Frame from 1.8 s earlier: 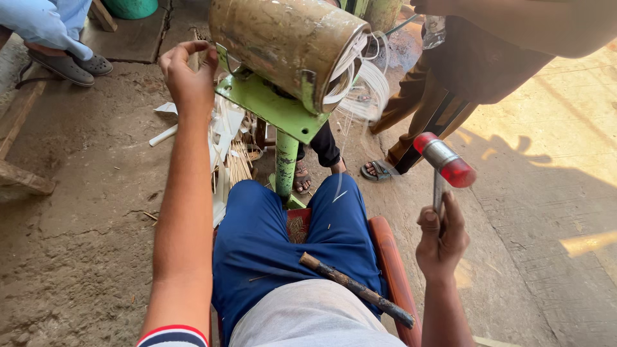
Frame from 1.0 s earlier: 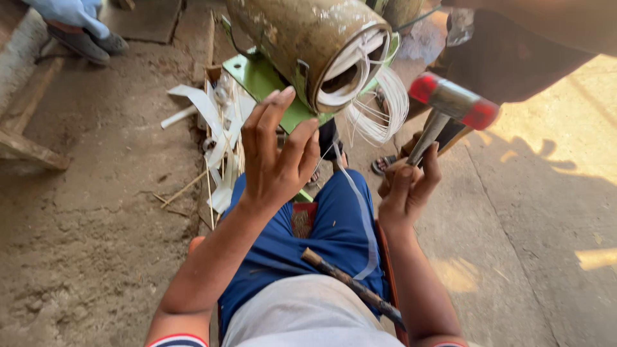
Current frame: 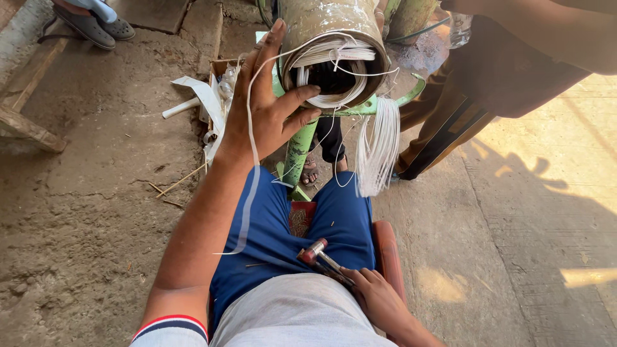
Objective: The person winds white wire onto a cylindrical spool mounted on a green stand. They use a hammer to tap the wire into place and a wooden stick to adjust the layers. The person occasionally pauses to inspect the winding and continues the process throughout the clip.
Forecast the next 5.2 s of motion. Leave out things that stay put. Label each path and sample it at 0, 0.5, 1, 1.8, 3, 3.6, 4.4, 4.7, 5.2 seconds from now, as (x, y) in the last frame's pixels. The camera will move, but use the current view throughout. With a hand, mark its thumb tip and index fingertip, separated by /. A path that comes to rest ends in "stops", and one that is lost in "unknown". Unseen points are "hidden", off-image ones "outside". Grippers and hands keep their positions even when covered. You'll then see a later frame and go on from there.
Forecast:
red-tipped metal hammer: (323, 257) (339, 264) stops
cylindrical metal motor housing: (333, 46) (331, 38) (333, 50) (356, 56) (349, 58) stops
left hand: (320, 113)/(308, 95) (328, 104)/(319, 90) (328, 104)/(321, 86) unknown
right hand: (352, 289)/(341, 268) (336, 118)/(339, 88) (334, 113)/(337, 86) (337, 105)/(337, 88) (381, 180)/(390, 179) (384, 180)/(390, 179) (385, 177)/(390, 174) (391, 174)/(391, 175) (372, 179)/(378, 181)

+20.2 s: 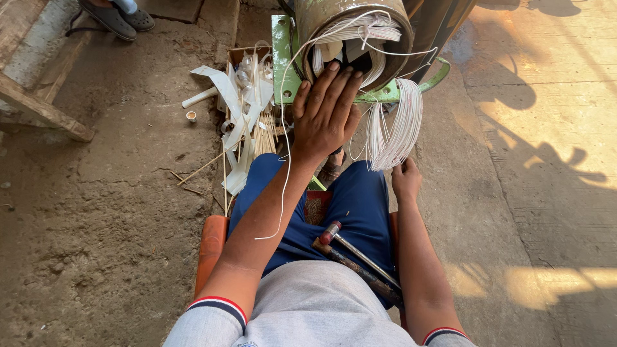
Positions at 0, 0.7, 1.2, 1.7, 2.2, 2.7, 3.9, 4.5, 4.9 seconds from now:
coil of white wire: (394, 125) (405, 127) (438, 99) (442, 138) (380, 200) (324, 232) (300, 196) (313, 191) (316, 187)
left hand: (350, 99)/(356, 74) (345, 114)/(359, 81) (372, 219)/(387, 203) (375, 249)/(381, 230) (307, 216)/(329, 201) (253, 258)/(290, 257) (265, 222)/(283, 195) (269, 219)/(269, 125) (277, 167)/(276, 119)
right hand: (397, 161)/(398, 161) (411, 87)/(408, 75) (483, 48)/(476, 30) (500, 113)/(490, 97) (445, 209)/(435, 205) (386, 229)/(373, 220) (312, 170)/(321, 157) (326, 265)/(365, 173) (345, 216)/(362, 177)

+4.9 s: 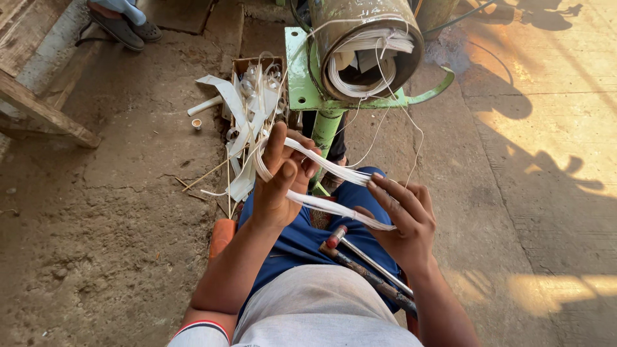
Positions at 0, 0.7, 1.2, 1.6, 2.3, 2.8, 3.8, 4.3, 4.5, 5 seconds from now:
coil of white wire: (326, 185) (337, 190) (330, 201) (322, 198) (335, 207) (358, 195) (386, 153) (397, 156) (394, 158) (385, 144)
left hand: (288, 166)/(286, 120) (287, 170)/(314, 140) (266, 166)/(296, 139) (272, 161)/(306, 140) (297, 169)/(320, 181) (330, 137)/(364, 110) (358, 92)/(392, 87) (339, 113)/(364, 110) (343, 137)/(360, 120) (345, 113)/(361, 85)
right hand: (351, 215)/(369, 176) (323, 240)/(325, 213) (367, 186)/(352, 178) (363, 194)/(349, 177) (378, 164)/(378, 157) (368, 180)/(383, 149) (429, 138)/(414, 94) (426, 134)/(427, 90) (418, 134)/(418, 93) (410, 99)/(412, 58)

